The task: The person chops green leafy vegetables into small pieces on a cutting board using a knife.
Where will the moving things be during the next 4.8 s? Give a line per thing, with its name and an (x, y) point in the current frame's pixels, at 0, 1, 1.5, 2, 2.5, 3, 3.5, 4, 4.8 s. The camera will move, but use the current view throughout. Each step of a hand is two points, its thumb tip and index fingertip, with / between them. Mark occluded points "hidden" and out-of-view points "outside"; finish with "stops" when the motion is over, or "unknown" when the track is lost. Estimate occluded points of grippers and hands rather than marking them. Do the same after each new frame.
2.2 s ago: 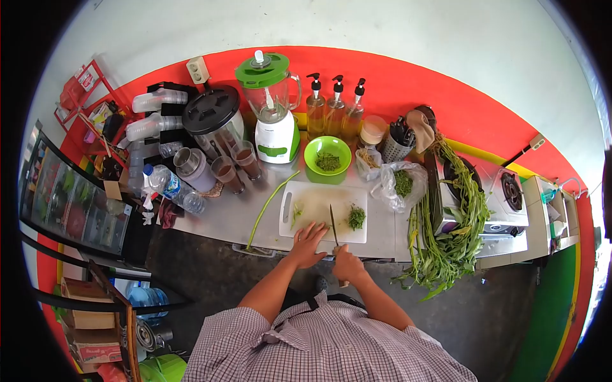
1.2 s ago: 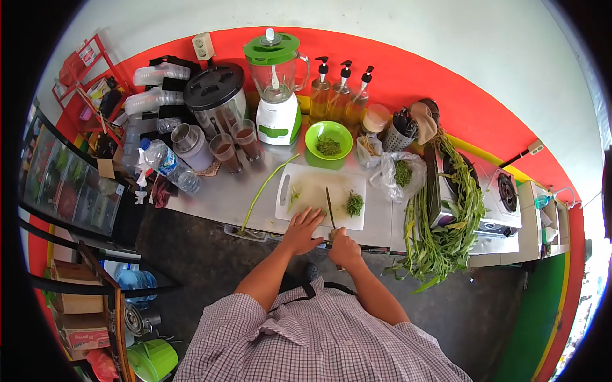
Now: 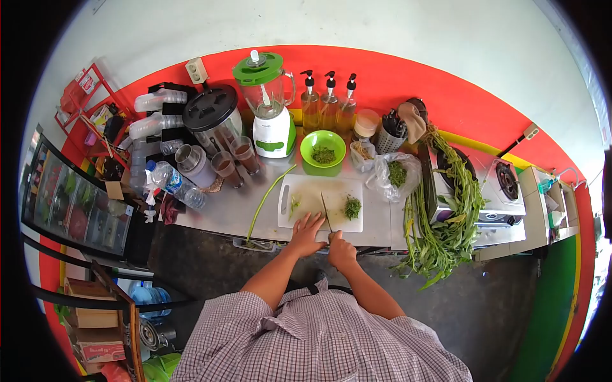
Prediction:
left hand: (325, 246)/(323, 218) (323, 223)/(322, 211) stops

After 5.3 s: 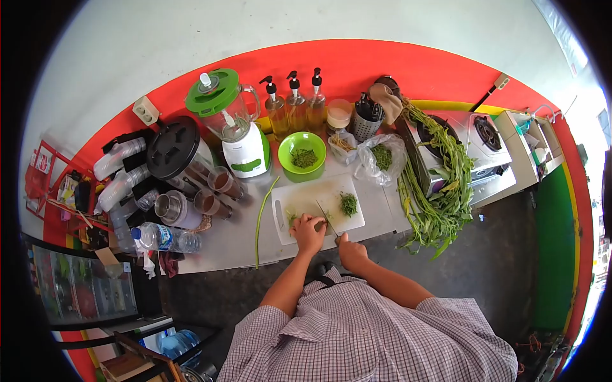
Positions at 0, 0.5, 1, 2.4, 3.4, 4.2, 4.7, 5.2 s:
kitchen knife with wooden handle: (330, 223) (331, 224) (331, 227) (329, 227) (336, 212) (347, 209) (341, 220) (337, 217)
left hand: (325, 226)/(323, 222) (324, 226)/(323, 221) (324, 226)/(322, 222) (322, 228)/(323, 226) (328, 230)/(327, 216) (338, 222)/(337, 206) (336, 222)/(337, 207) (300, 240)/(293, 225)
right hand: (344, 255)/(347, 239) (345, 250)/(348, 239) (345, 257)/(348, 243) (345, 255)/(347, 243) (346, 244)/(352, 232) (362, 233)/(364, 221) (354, 238)/(356, 229) (347, 241)/(353, 235)

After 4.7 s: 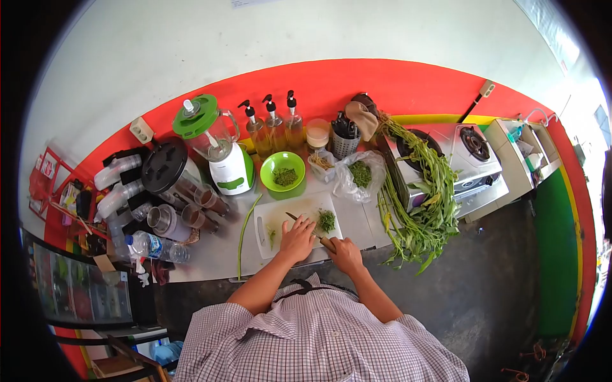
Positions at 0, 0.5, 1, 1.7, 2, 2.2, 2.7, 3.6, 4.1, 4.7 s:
kitchen knife with wooden handle: (317, 236) (313, 233) (315, 233) (305, 238) (329, 238) (334, 240) (337, 241) (337, 236) (320, 245) (319, 244)
thin pale green leafy sprig: (272, 235) (272, 235) (272, 235) (272, 235) (272, 235) (275, 232) (263, 237) (270, 233) (266, 247) (256, 249)
left hand: (312, 237)/(313, 223) (279, 254)/(272, 240) (280, 261)/(272, 244) (277, 270)/(270, 253) (285, 253)/(278, 238) (292, 251)/(287, 235) (270, 247)/(269, 245) (285, 234)/(284, 231) (273, 249)/(272, 247) (262, 251)/(257, 244)
right hand: (330, 253)/(332, 245) (323, 256)/(330, 250) (319, 256)/(330, 256) (311, 261)/(323, 262) (334, 259)/(346, 263) (339, 265)/(351, 267) (342, 263)/(352, 264) (342, 260)/(352, 261) (333, 266)/(343, 262) (329, 266)/(336, 259)

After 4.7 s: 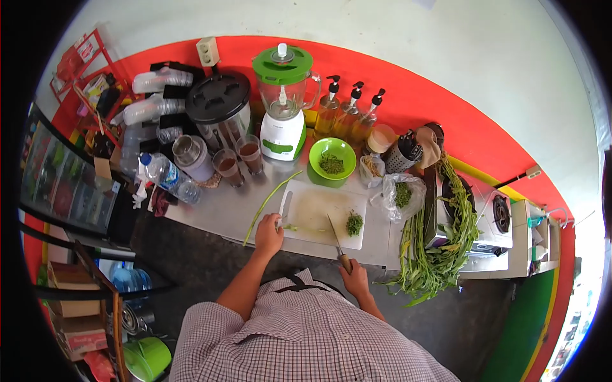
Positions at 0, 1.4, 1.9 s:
kitchen knife with wooden handle: (338, 244) (327, 232) (326, 234)
thin pale green leafy sprig: (287, 227) (293, 213) (293, 217)
left hand: (282, 228)/(280, 218) (313, 243)/(316, 233) (314, 242)/(317, 232)
right hand: (340, 268)/(347, 264) (327, 266)/(336, 254) (325, 268)/(335, 255)

